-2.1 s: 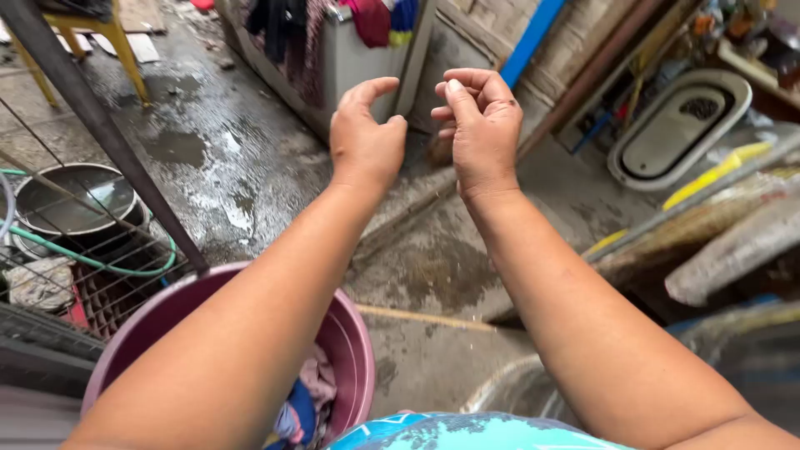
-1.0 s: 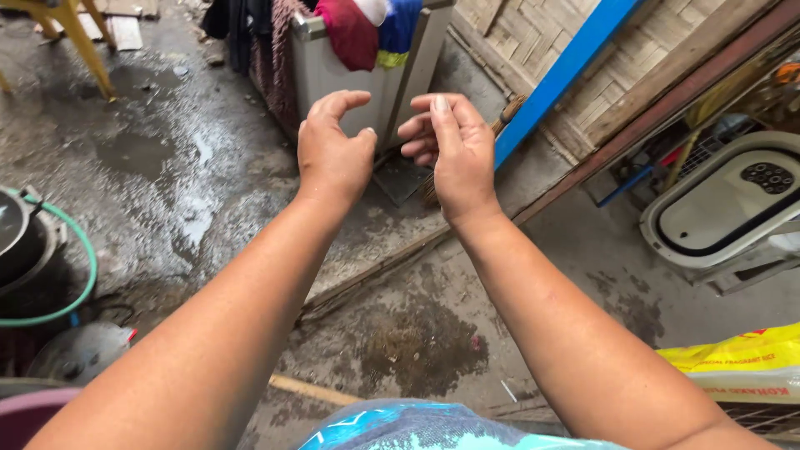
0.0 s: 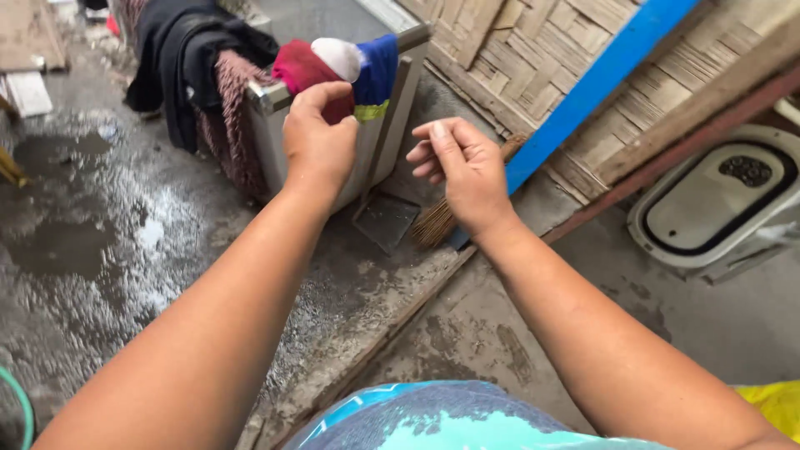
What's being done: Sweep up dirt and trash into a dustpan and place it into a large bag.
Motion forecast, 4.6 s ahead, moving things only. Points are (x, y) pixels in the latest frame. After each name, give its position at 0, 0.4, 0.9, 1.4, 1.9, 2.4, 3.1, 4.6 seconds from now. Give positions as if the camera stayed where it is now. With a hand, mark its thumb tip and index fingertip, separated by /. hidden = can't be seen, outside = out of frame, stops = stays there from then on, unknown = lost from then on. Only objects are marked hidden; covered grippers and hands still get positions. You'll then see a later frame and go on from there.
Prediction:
stick broom: (444, 215) (444, 215) (444, 215) (444, 215) (444, 215) (444, 215) (465, 196) (253, 230)
metal dustpan with wooden handle: (385, 220) (385, 220) (385, 220) (385, 220) (385, 220) (385, 220) (385, 220) (239, 290)
left hand: (345, 118)/(344, 88) (309, 125)/(302, 97) (354, 127)/(348, 108) (413, 107)/(407, 94) (464, 84)/(460, 72) (434, 80)/(423, 63) (421, 95)/(413, 79) (155, 94)/(157, 114)
right hand: (438, 127)/(418, 137) (402, 112)/(387, 122) (426, 86)/(412, 97) (471, 50)/(458, 60) (498, 43)/(489, 49) (492, 55)/(486, 60) (501, 157)/(502, 145) (279, 179)/(286, 182)

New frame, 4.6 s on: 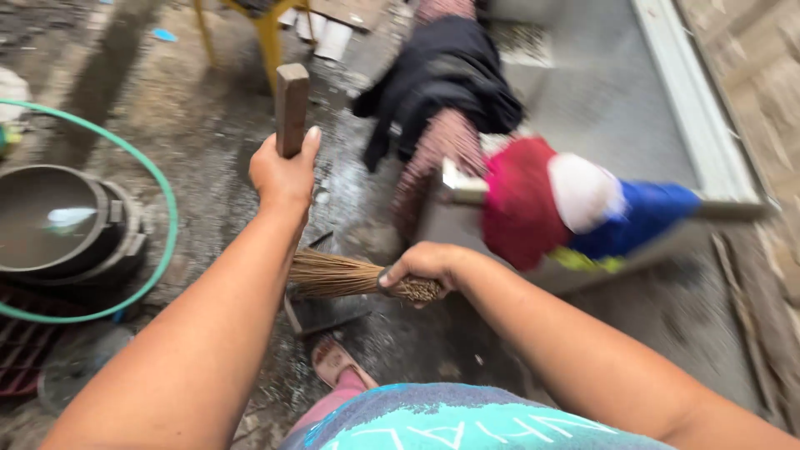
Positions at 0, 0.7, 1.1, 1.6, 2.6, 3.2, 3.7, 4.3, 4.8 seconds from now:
stick broom: (356, 276) (310, 98) (297, 30) outside outside outside outside outside outside
metal dustpan with wooden handle: (322, 300) (285, 158) (316, 143) (339, 119) (367, 5) outside outside outside outside
left hand: (318, 133)/(308, 152) outside/(144, 8) outside outside outside outside outside outside outside
right hand: (384, 283)/(393, 287) (296, 58)/(290, 70) outside/(268, 0) outside outside outside outside outside outside

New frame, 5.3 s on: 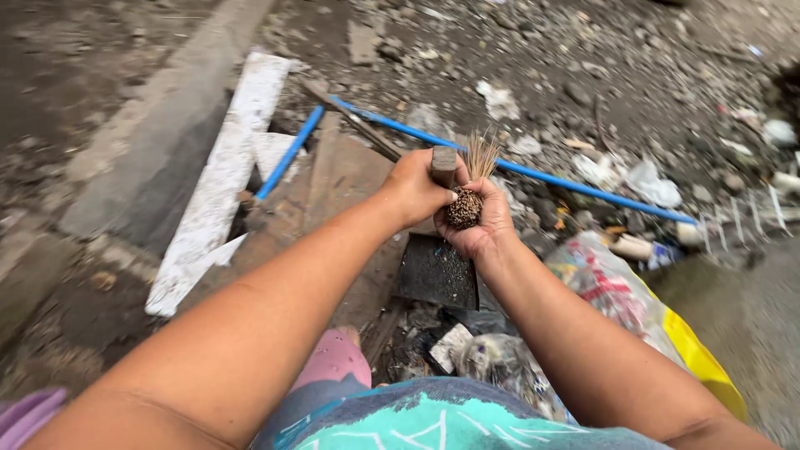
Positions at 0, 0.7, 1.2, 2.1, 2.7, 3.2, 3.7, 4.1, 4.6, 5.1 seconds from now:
stick broom: (470, 188) (545, 136) (608, 26) outside outside outside outside outside (521, 2) outside
metal dustpan with wooden handle: (438, 269) (483, 161) (557, 42) outside outside outside outside outside outside outside
left hand: (455, 201)/(460, 186) (538, 102)/(551, 81) outside outside outside outside outside outside outside outside
right hand: (468, 184)/(456, 177) (552, 112)/(537, 109) outside outside outside outside outside outside outside outside

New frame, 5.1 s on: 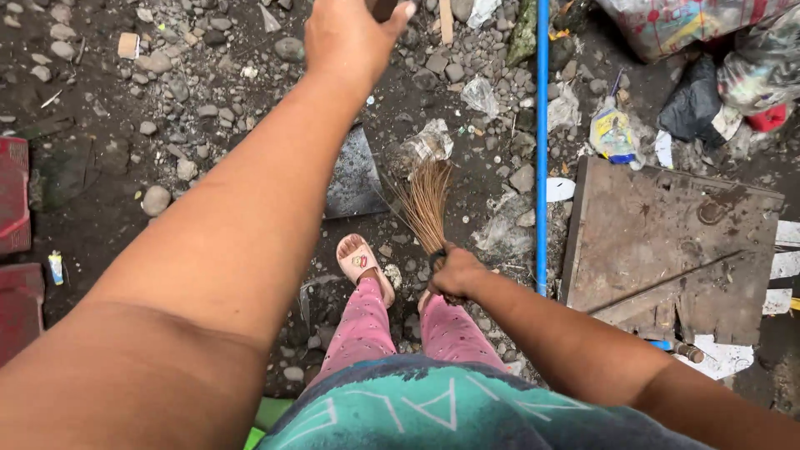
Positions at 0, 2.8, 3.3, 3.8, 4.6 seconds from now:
stick broom: (429, 219) (393, 220) (449, 203) (381, 216) (486, 142)
metal dustpan with wooden handle: (352, 179) (353, 161) (357, 179) (352, 170) (416, 115)
crumpled white paper: (431, 143) (391, 144) (387, 148) (383, 145) (376, 140)
left hand: (410, 7)/outside (390, 3)/outside outside outside outside
right hand: (436, 289)/(448, 243) (468, 303)/(460, 261) (476, 273)/(484, 244) (440, 296)/(433, 252) (528, 238)/(538, 197)

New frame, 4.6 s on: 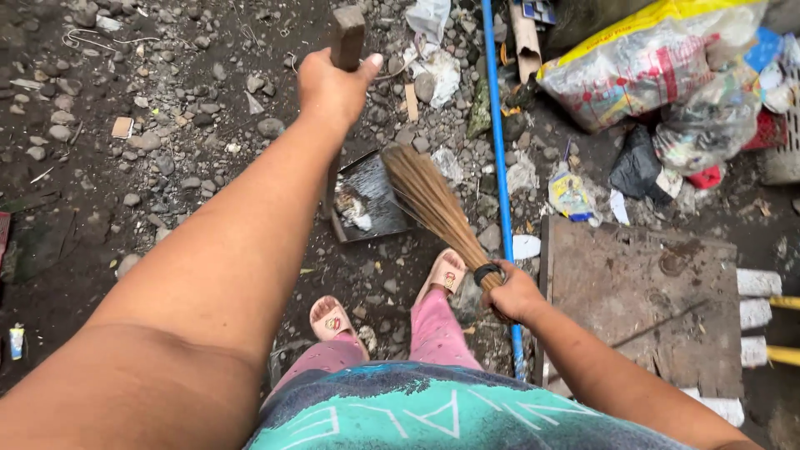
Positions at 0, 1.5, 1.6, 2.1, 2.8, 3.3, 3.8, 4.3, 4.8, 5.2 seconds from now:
stick broom: (444, 215) (515, 188) (519, 185) (430, 224) (523, 336) (486, 305) (481, 349) (494, 372) (460, 324) (486, 378)
metal dustpan with wooden handle: (371, 198) (453, 150) (440, 160) (397, 173) (480, 229) (498, 257) (491, 257) (483, 257) (478, 262) (475, 280)
crumpled white paper: (352, 210) (440, 158) (427, 169) (442, 193) (464, 230) (478, 266) (473, 257) (466, 254) (460, 262) (457, 275)
small clear plastic scrap: (446, 165) (458, 156) (455, 158) (459, 175) (467, 204) (475, 218) (483, 232) (480, 232) hidden hidden
dirty clear plastic wrapper: (472, 295) (472, 295) (472, 295) (472, 295) (472, 295) (472, 295) (472, 295) (472, 295) (485, 292) (474, 274)
left hand: (381, 60)/(360, 69) (438, 40)/(424, 51) (427, 46)/(413, 56) (405, 49)/(391, 49) (513, 152)/(499, 151) (563, 211)/(556, 203) (561, 199)/(555, 191) (569, 206)/(563, 197) (569, 218)/(566, 210) (566, 234)/(564, 223)
right hand: (486, 302)/(495, 262) (552, 253)/(550, 228) (547, 249)/(549, 225) (498, 312)/(490, 268) (520, 420)/(537, 394) (487, 408)/(500, 370) (453, 388)/(466, 381) outside/(491, 438) (438, 415)/(470, 386) (450, 420)/(458, 414)

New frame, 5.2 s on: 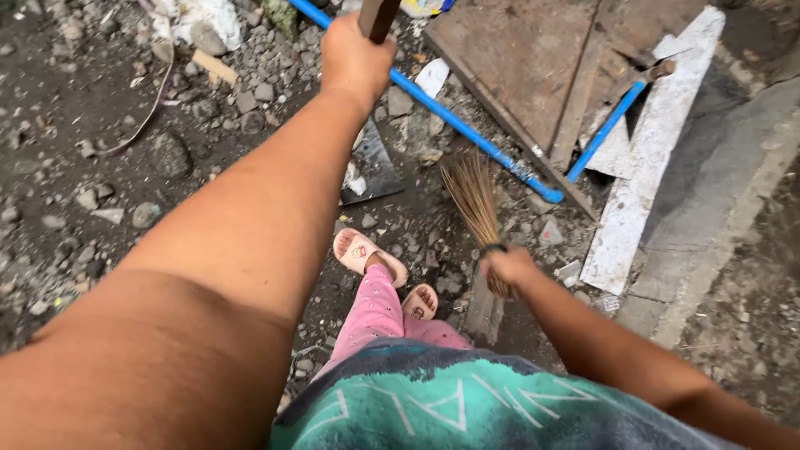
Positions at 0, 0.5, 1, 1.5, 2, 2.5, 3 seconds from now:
stick broom: (480, 215) (443, 201) (412, 151) (430, 192) (408, 151) (355, 126) outside
metal dustpan with wooden handle: (371, 166) (374, 165) (361, 162) (346, 152) (336, 146) (291, 122) outside
crumpled white paper: (354, 179) (356, 180) (344, 178) (339, 171) (325, 165) (292, 135) (254, 1)
small clear plastic scrap: hidden hidden hidden (325, 147) (316, 136) (291, 60) outside
dirty clear plastic wrapper: (412, 142) (387, 138) (362, 134) hidden hidden hidden hidden
left hand: (392, 40)/(380, 32) (389, 42)/(377, 33) (373, 30)/(350, 11) (326, 19)/(313, 16) (322, 14)/(308, 17) outside outside
right hand: (482, 271)/(488, 260) (469, 288)/(476, 247) (425, 215)/(427, 194) (466, 272)/(471, 234) (428, 209)/(429, 190) (383, 180)/(389, 176) outside

